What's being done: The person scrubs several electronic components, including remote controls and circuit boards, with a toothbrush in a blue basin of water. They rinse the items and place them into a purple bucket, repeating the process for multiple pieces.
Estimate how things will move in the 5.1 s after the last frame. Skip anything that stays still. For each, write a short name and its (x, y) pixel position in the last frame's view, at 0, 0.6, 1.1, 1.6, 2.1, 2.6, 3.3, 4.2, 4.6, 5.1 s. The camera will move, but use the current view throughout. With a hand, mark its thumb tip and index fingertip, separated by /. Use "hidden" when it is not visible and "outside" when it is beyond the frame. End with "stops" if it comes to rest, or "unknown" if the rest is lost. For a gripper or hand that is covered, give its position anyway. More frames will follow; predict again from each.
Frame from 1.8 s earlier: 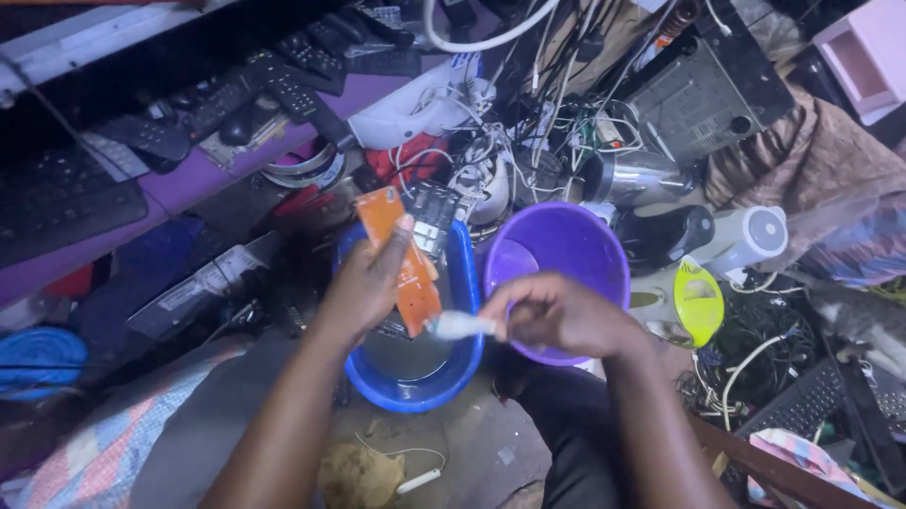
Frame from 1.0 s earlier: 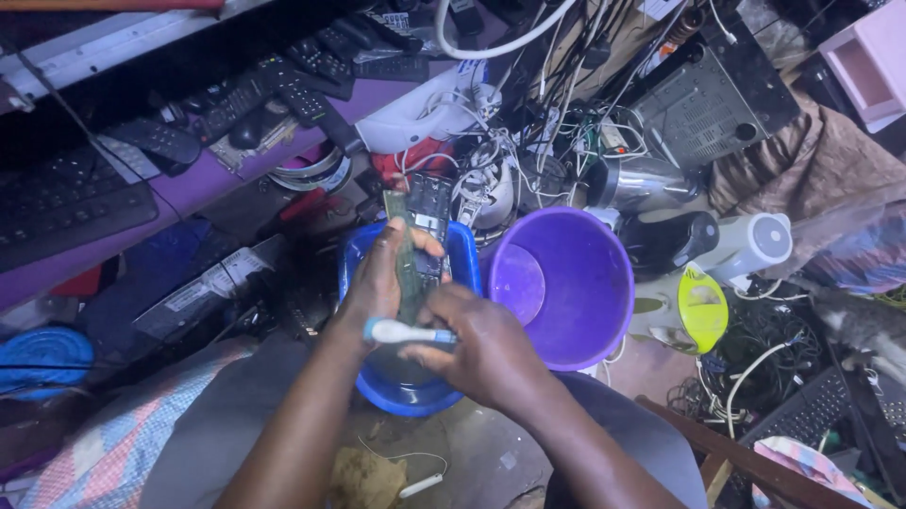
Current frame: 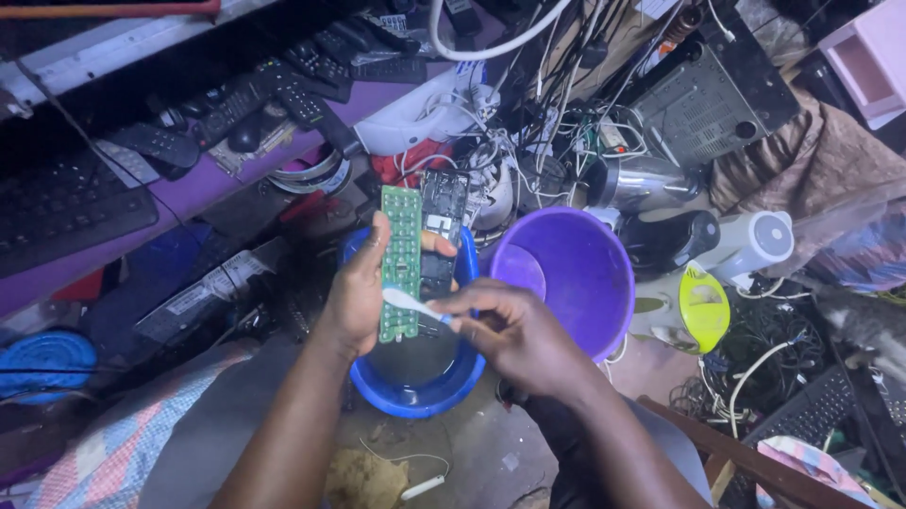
white and blue toothbrush: (432, 312) (458, 266) (466, 244) (510, 221) (511, 227) (529, 234) (524, 233) (532, 224) (578, 214) (534, 266)
green and orange circuit board: (401, 264) (409, 268) (420, 283) (417, 283) (428, 287) (400, 256) (409, 266) (485, 285) (540, 268) (530, 290)
black remote back cover: (440, 240) (446, 252) (461, 260) (465, 251) (472, 260) (499, 263) (480, 274) (480, 288) (530, 279) (527, 295)
left hand: (377, 213)/(448, 245) (400, 219)/(463, 255) (411, 232)/(447, 295) (407, 228)/(439, 283) (428, 236)/(460, 289) (400, 221)/(437, 246) (454, 266)/(419, 258) (508, 284)/(469, 240) (548, 297)/(505, 243) (488, 300)/(477, 275)
right hand: (448, 329)/(431, 314) (476, 280)/(460, 259) (480, 270)/(477, 252) (524, 248)/(517, 223) (481, 251)/(489, 267) (503, 261)/(511, 255) (498, 256)/(508, 261) (509, 260)/(501, 257) (547, 251)/(556, 250) (529, 280)/(528, 278)

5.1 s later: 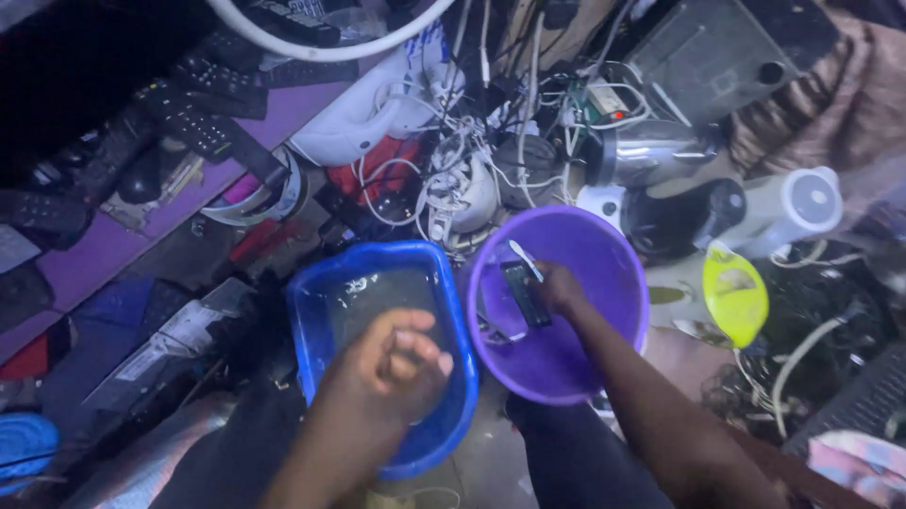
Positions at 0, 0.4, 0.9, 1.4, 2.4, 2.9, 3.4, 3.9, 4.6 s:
white and blue toothbrush: (529, 263) (516, 267) (508, 293) (491, 272) (481, 263) (475, 258) (475, 229) (440, 305) (392, 409)
black remote back cover: (525, 297) (515, 299) hidden hidden hidden hidden hidden (509, 304) (509, 304)
remote front shell with button holes: (498, 334) (498, 334) (498, 322) (325, 445) (232, 361) outside (36, 410) outside (212, 467)
rubber remote keypad with coloured buttons: hidden hidden hidden hidden (521, 331) (434, 287) (348, 322) (331, 351) (366, 352)
left hand: (446, 364)/(434, 326) (439, 395)/(428, 350) (420, 378)/(415, 343) (430, 308)/(445, 301) (371, 327)/(383, 298) (387, 295)/(398, 263) (312, 244)/(395, 242) (285, 259)/(384, 270) (328, 282)/(396, 291)
right hand: (526, 281)/(525, 277) (516, 284)/(522, 271) (523, 331)/(529, 329) (460, 320)/(459, 322) (528, 323)/(516, 317) (441, 318)/(449, 274) (477, 292)/(478, 248) (438, 377)/(439, 377) (416, 464)/(399, 418)

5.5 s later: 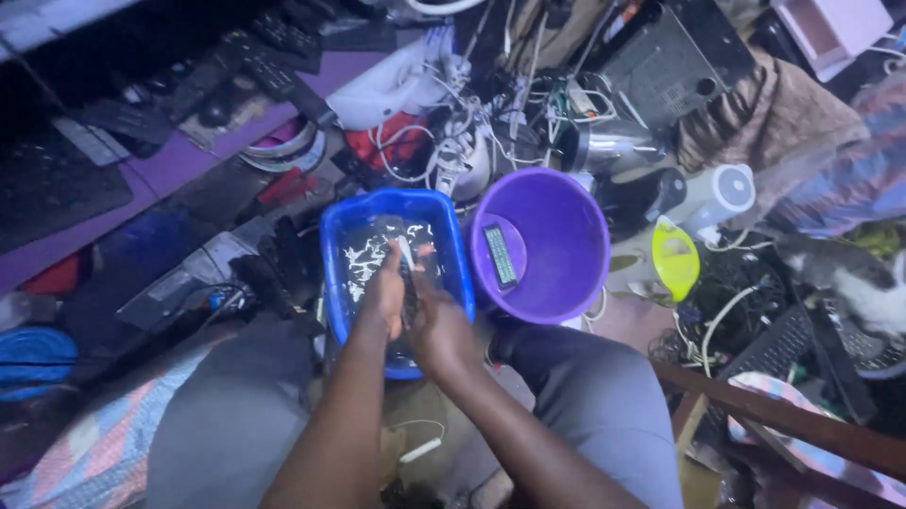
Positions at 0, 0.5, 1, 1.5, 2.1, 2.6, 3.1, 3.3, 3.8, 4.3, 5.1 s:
white and blue toothbrush: (411, 263) (441, 260) (466, 228) (472, 204) (426, 270) (407, 320) (418, 311) (411, 320) (460, 260) (396, 289) (411, 259)
remote front shell with button holes: (403, 283) (403, 268) (417, 263) (400, 275) (383, 317) (391, 308) (402, 294) (395, 306) (398, 256) (379, 280) (390, 293)
rubber remote keypad with coloured buttons: (406, 297) (406, 289) (419, 286) (444, 269) hidden hidden (436, 369) (450, 357) (490, 325) (407, 354) hidden
left hand: (408, 226)/(418, 244) (397, 244)/(435, 267) (379, 235)/(451, 252) (392, 238)/(415, 257) (390, 305)/(387, 300) (373, 311)/(383, 314) (397, 250)/(430, 274) (414, 253)/(408, 273) (390, 258)/(414, 239) (362, 206)/(389, 228) (380, 228)/(402, 234)
right hand: (421, 313)/(409, 287) (454, 293)/(441, 259) (427, 266)/(435, 250) (451, 243)/(450, 242) (420, 283)/(426, 283) (425, 347)/(405, 327) (443, 346)/(425, 299) (430, 350)/(409, 301) (488, 294)/(466, 260) (430, 306)/(410, 265) (427, 299)/(413, 259)

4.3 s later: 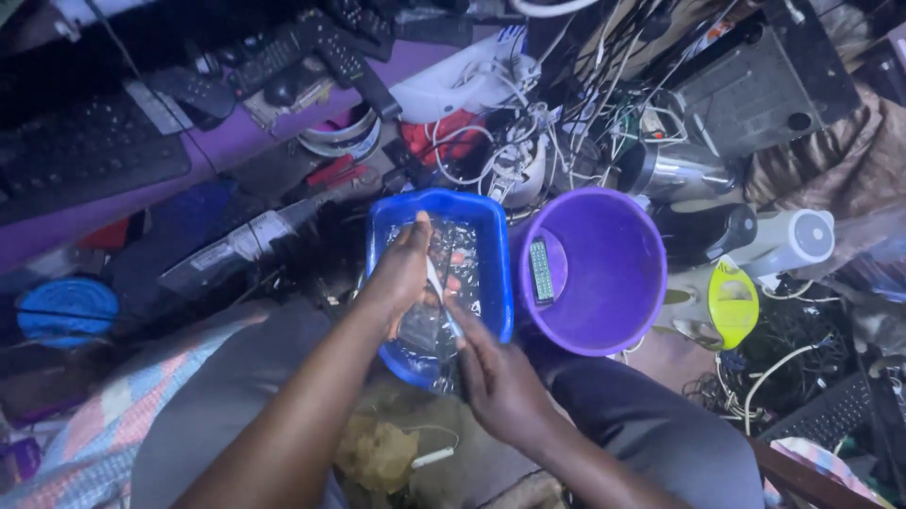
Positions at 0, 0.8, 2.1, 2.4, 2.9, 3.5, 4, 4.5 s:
white and blue toothbrush: (444, 301) (466, 272) (468, 269) (462, 269) (448, 271) (449, 270) (461, 255) (449, 268)
remote front shell with button holes: (429, 290) (436, 303) (447, 277) (449, 275) (457, 272) (457, 274) (439, 269) (431, 263)
left hand: (425, 211)/(444, 235) (436, 234)/(455, 241) (413, 186)/(458, 208) (417, 201)/(453, 211) (431, 206)/(475, 201) (440, 202)/(482, 206) (422, 183)/(463, 190) (382, 164)/(445, 185)
right hand: (479, 325)/(463, 277) (478, 318)/(468, 273) (485, 309)/(466, 266) (475, 314)/(472, 265) (460, 321)/(448, 276) (468, 329)/(447, 277) (480, 308)/(463, 262) (472, 328)/(457, 271)

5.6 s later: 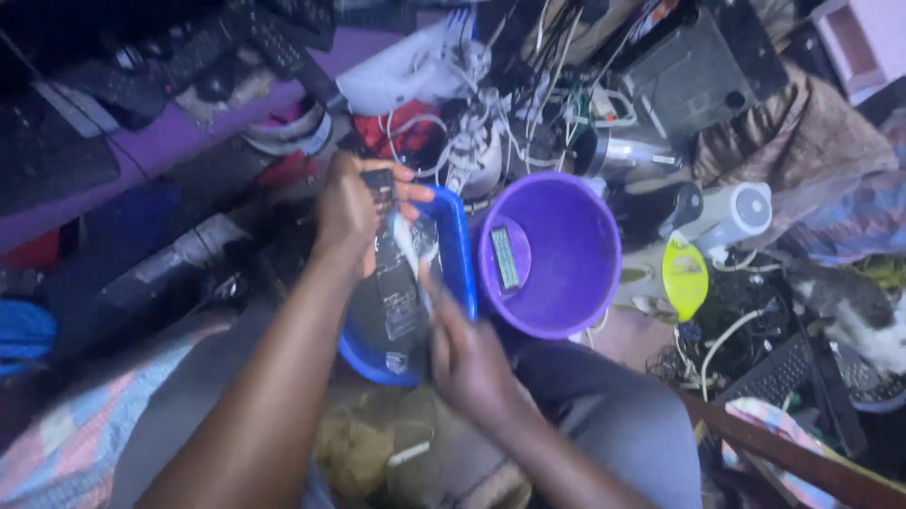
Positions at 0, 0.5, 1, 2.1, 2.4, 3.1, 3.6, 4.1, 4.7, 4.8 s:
white and blue toothbrush: (416, 269) (403, 300) (400, 293) (394, 277) (394, 282) (419, 262) (432, 265) (441, 291) (424, 288) (405, 315)
remote front shell with button holes: (392, 257) (381, 238) (382, 231) (392, 226) (387, 225) (387, 252) (402, 276) (414, 293) (408, 314) (402, 305)
left hand: (357, 156)/(409, 174) (333, 158)/(381, 163) (326, 158)/(370, 157) (357, 139)/(391, 150) (349, 141)/(382, 153) (391, 167)/(394, 169) (394, 297)/(387, 296) (379, 240)/(420, 254) (403, 257)/(421, 265) (385, 263)/(404, 271)
right hand: (436, 324)/(417, 271) (425, 350)/(413, 297) (421, 341)/(406, 291) (418, 326)/(404, 277) (422, 330)/(406, 284) (451, 300)/(430, 262) (454, 297)/(432, 263) (460, 316)/(439, 295) (440, 328)/(422, 283) (427, 366)/(404, 321)

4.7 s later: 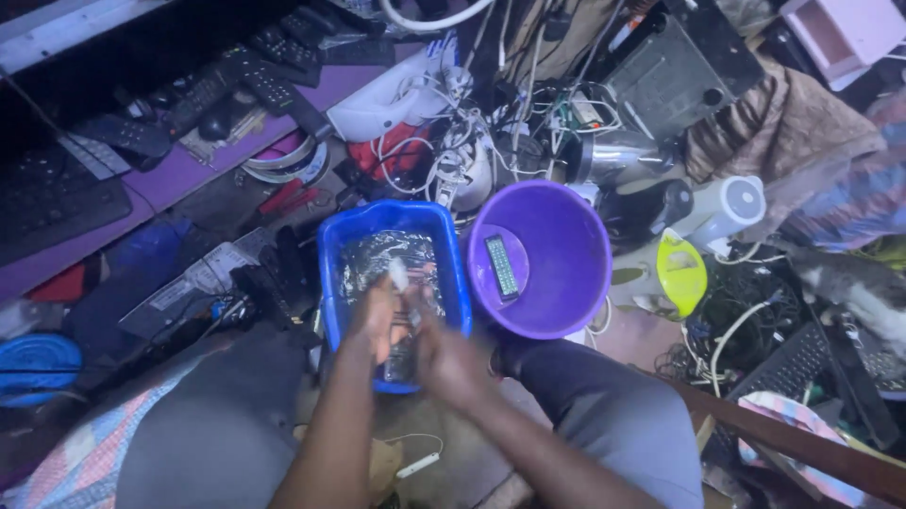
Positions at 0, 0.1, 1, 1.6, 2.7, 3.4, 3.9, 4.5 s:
white and blue toothbrush: (408, 297) (392, 324) (406, 303) (418, 311) (430, 280) (434, 286) (415, 288) (393, 301)
remote front shell with button holes: (401, 325) (394, 318) (375, 330) (368, 305) (361, 304) (363, 311) (376, 291) (370, 282)
rubber remote keypad with coloured buttons: hidden hidden hidden (440, 391) (449, 356) (451, 363) (437, 368) (420, 374)
left hand: (392, 271)/(411, 278) (376, 277)/(396, 285) (376, 254)/(389, 262) (381, 218)/(385, 242) (387, 189)/(385, 229) (396, 207)/(392, 243) (384, 184)/(425, 254) (355, 171)/(382, 193)
right hand: (425, 334)/(406, 292) (414, 371)/(392, 330) (427, 348)/(411, 302) (440, 354)/(423, 312) (453, 319)/(430, 275) (449, 311)/(427, 262) (433, 323)/(415, 280) (418, 338)/(398, 301)

